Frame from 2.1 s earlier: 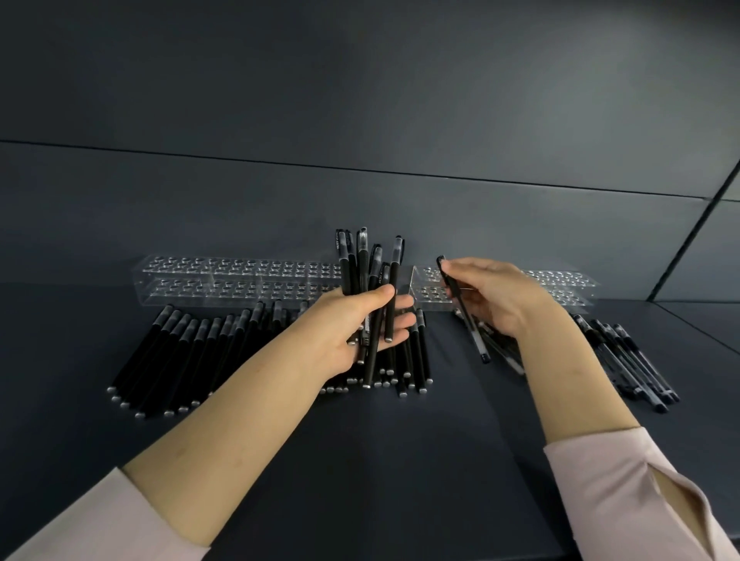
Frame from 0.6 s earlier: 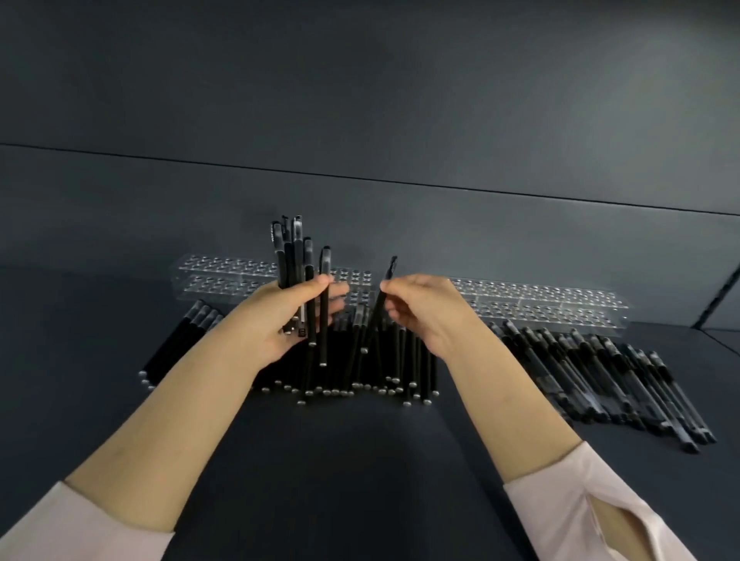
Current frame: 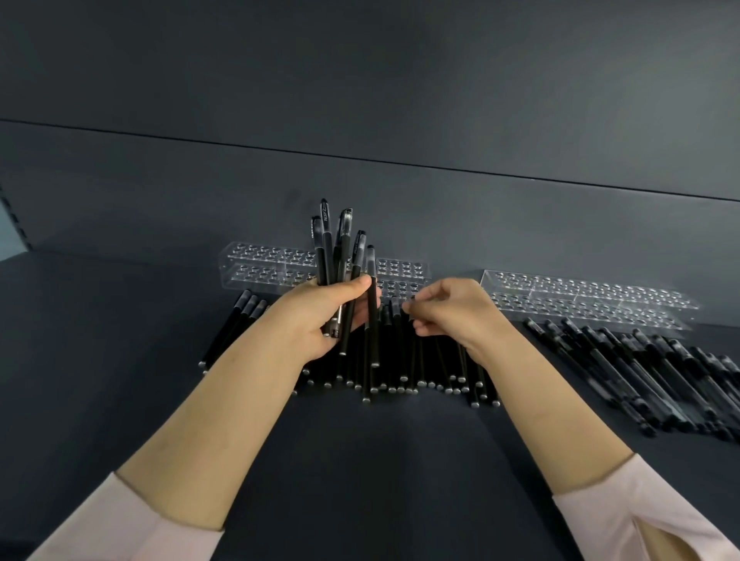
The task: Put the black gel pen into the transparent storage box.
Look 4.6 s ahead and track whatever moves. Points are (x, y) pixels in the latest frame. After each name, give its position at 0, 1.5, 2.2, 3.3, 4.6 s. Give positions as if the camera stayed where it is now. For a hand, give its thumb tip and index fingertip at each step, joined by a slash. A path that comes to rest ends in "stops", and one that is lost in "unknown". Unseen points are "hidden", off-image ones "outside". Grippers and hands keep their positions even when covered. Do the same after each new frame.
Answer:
bunch of black gel pens: (343, 278) (330, 265) (343, 267) (416, 279) (459, 290)
black gel pen: hidden (386, 293) (403, 296) hidden hidden
black gel pen: hidden hidden hidden (427, 288) (483, 300)
left hand: (374, 280)/(377, 284) (368, 273)/(378, 276) (375, 272)/(386, 275) (446, 281)/(452, 288) (488, 298)/(500, 306)
right hand: (406, 306)/(416, 302) (426, 302)/(428, 305) (399, 323)/(403, 316) (516, 259)/(504, 260) (503, 261)/(505, 262)

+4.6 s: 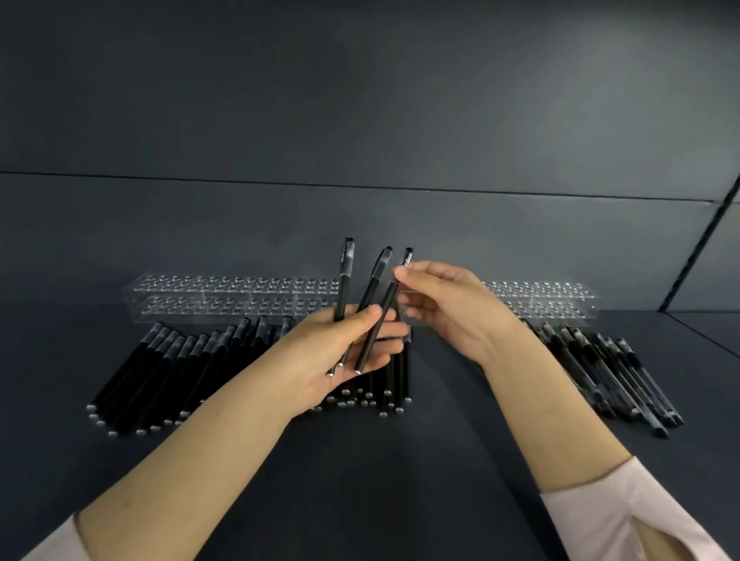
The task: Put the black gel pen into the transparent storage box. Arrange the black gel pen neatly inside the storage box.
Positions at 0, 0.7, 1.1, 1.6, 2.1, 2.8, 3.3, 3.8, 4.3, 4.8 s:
bunch of black gel pens: (353, 303) (186, 294) (218, 302) (213, 300) (223, 317) (244, 357) hidden hidden hidden hidden
black gel pen: (384, 310) (307, 358) hidden hidden hidden hidden hidden hidden hidden hidden
black gel pen: (367, 298) (208, 303) (255, 324) (333, 338) (341, 357) hidden hidden hidden hidden hidden
bunch of black gel pens: (136, 376) (136, 376) (136, 376) (136, 376) (136, 376) (136, 376) (150, 376) (166, 375) (166, 363) (160, 365)
left hand: (379, 309)/(394, 315) (207, 292)/(228, 302) (246, 315)/(260, 328) (215, 287)/(231, 308) (228, 304)/(241, 307) (258, 329)/(246, 304) (169, 350)/(133, 330) (198, 362)/(141, 338) (182, 362)/(137, 351) (173, 368)/(131, 370)
right hand: (394, 271)/(396, 272) (283, 315)/(302, 308) (272, 284)/(268, 292) (324, 289)/(325, 299) (331, 299)/(335, 308) (323, 287)/(322, 298) (223, 316)/(222, 321) (229, 321)/(223, 325) (232, 320)/(229, 324) (232, 318)/(229, 324)

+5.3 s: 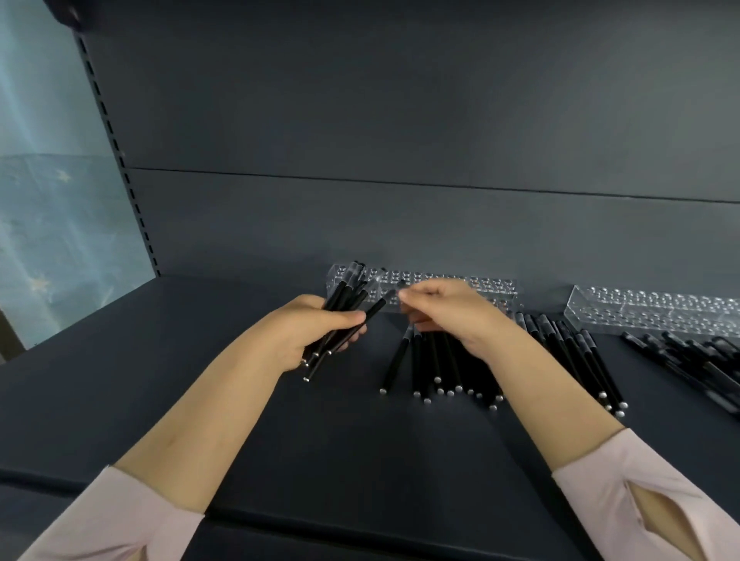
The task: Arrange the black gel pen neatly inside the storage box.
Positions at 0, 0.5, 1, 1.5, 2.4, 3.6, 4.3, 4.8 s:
bunch of black gel pens: (335, 315) (286, 255) (274, 262) (268, 255) (274, 253) (278, 245) (275, 252) (276, 253)
black gel pen: (361, 323) (335, 218) (321, 221) (310, 236) stops
black gel pen: hidden hidden hidden hidden (357, 218) (327, 238) stops
black gel pen: hidden hidden hidden hidden hidden (311, 244) (367, 216) (350, 223)
left hand: (364, 314)/(361, 319) (313, 251)/(318, 259) (303, 263)/(307, 262) (306, 254)/(307, 256) (309, 253)/(316, 258) (313, 247)/(324, 253) (307, 252)/(318, 260) (306, 255)/(314, 264)
right hand: (397, 291)/(395, 295) (369, 203)/(382, 179) (350, 217)/(352, 190) (349, 228)/(342, 194) (391, 177)/(393, 173) (336, 203)/(330, 198) (402, 188)/(403, 179) (374, 196)/(374, 190)

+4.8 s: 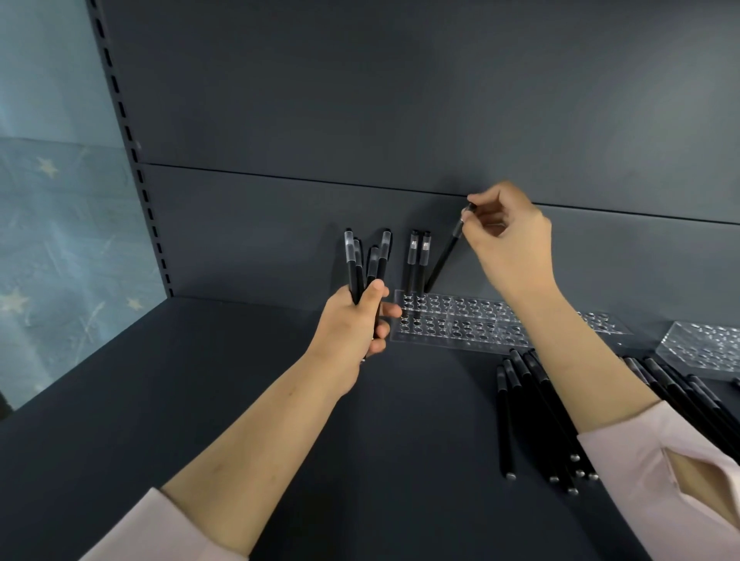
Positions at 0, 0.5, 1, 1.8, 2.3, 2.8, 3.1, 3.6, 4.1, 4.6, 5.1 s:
bunch of black gel pens: (367, 289) (373, 289) (377, 284) (382, 294) (387, 294) (393, 291) (409, 295) (390, 295) (387, 296) (406, 294) (420, 301)
black gel pen: (449, 249) (440, 270) stops
black gel pen: hidden hidden (394, 275) (502, 251) (465, 263) (451, 269) stops
black gel pen: hidden hidden hidden hidden hidden (405, 286) (425, 293) (509, 250) (471, 263) (464, 271) (465, 270)
black gel pen: hidden hidden hidden hidden hidden hidden hidden hidden hidden (416, 285) (442, 288)
left hand: (381, 283)/(388, 294) (385, 278)/(395, 291) (386, 276)/(401, 289) (391, 287)/(403, 306) (384, 284)/(393, 303) (396, 295)/(406, 302) (414, 297)/(427, 301) (397, 299)/(410, 301) (388, 294)/(398, 304) (403, 297)/(419, 305) (416, 305)/(435, 310)
right hand: (470, 214)/(471, 207) (449, 242)/(445, 236) (444, 224)/(441, 206) (516, 237)/(554, 218) (475, 253)/(484, 222) (452, 260)/(450, 236) (445, 264)/(449, 247) (536, 232)/(545, 212) (482, 260)/(484, 226) (470, 262)/(470, 237) (461, 265)/(458, 276)

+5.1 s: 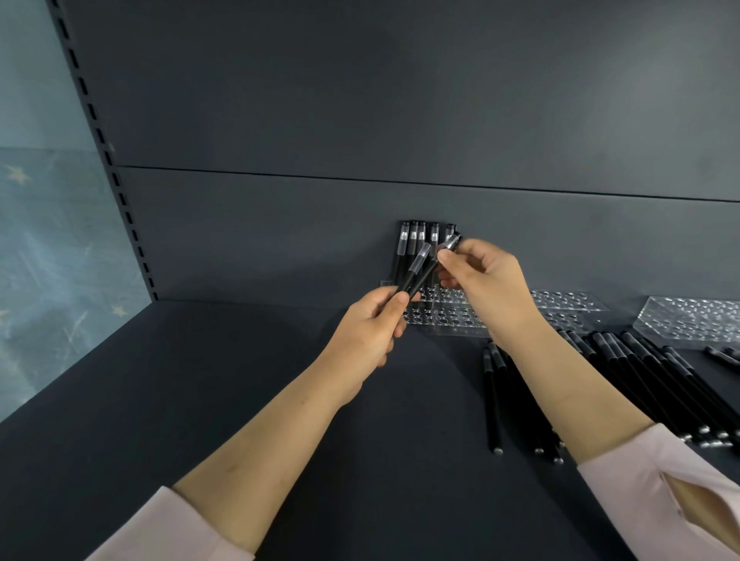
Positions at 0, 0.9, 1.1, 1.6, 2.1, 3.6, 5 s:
bunch of black gel pens: (405, 289) (383, 286) (389, 288) (433, 289) hidden hidden hidden
black gel pen: (425, 275) (485, 251) (468, 256) (463, 260) stops
black gel pen: hidden hidden hidden hidden (495, 259) (471, 260) (471, 260)
bunch of black gel pens: hidden (509, 395) (509, 395) (509, 395) (509, 395) (512, 396) (529, 366)
left hand: (401, 294)/(419, 297) (379, 290)/(389, 305) (382, 300)/(391, 308) (419, 297)/(436, 301) (428, 311)/(431, 287) (523, 359)/(471, 356) (534, 390)/(494, 362)
right hand: (443, 252)/(440, 263) (502, 237)/(505, 206) (484, 245)/(484, 210) (492, 238)/(476, 225) (543, 227)/(553, 216) (541, 285)/(531, 270) (558, 300)/(546, 301)

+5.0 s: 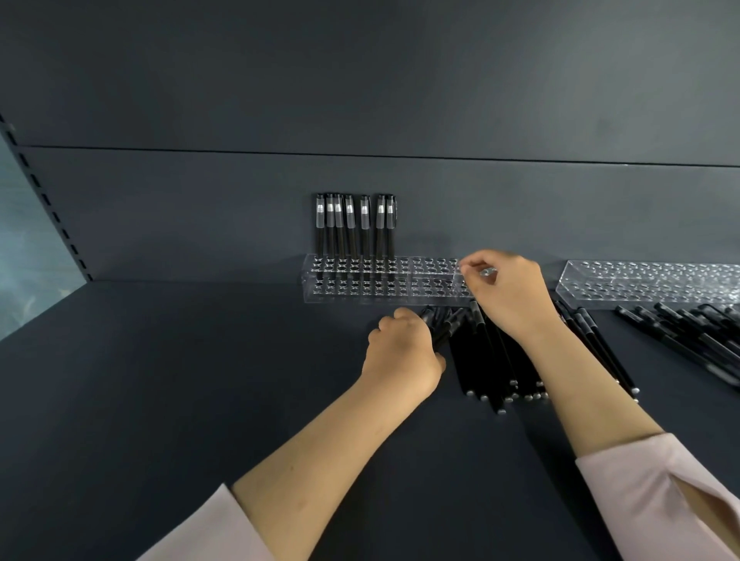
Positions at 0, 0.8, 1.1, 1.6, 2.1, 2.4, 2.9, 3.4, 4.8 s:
bunch of black gel pens: (437, 330) (391, 339) (375, 321) (345, 304) (347, 305) (348, 308) (348, 304) (352, 306) (350, 300)
black gel pen: hidden (420, 328) (414, 306) (448, 222) (424, 211) (405, 230) stops
black gel pen: hidden hidden hidden hidden (364, 290) (365, 289) (372, 277) (409, 261) (413, 228)
left hand: (437, 352)/(406, 327) (427, 329)/(404, 328) (419, 306)/(417, 313) (367, 271)/(371, 277) (369, 277)/(375, 278) (370, 275)/(377, 276) (373, 268)/(382, 276) (379, 276)/(387, 279) (369, 268)/(378, 273)
right hand: (468, 266)/(459, 268) (473, 253)/(463, 258) (427, 270)/(424, 274) (478, 209)/(495, 181) (440, 197)/(450, 168) (413, 220)/(414, 190) (404, 229)/(399, 233) (430, 227)/(442, 217) (420, 236)/(419, 192)

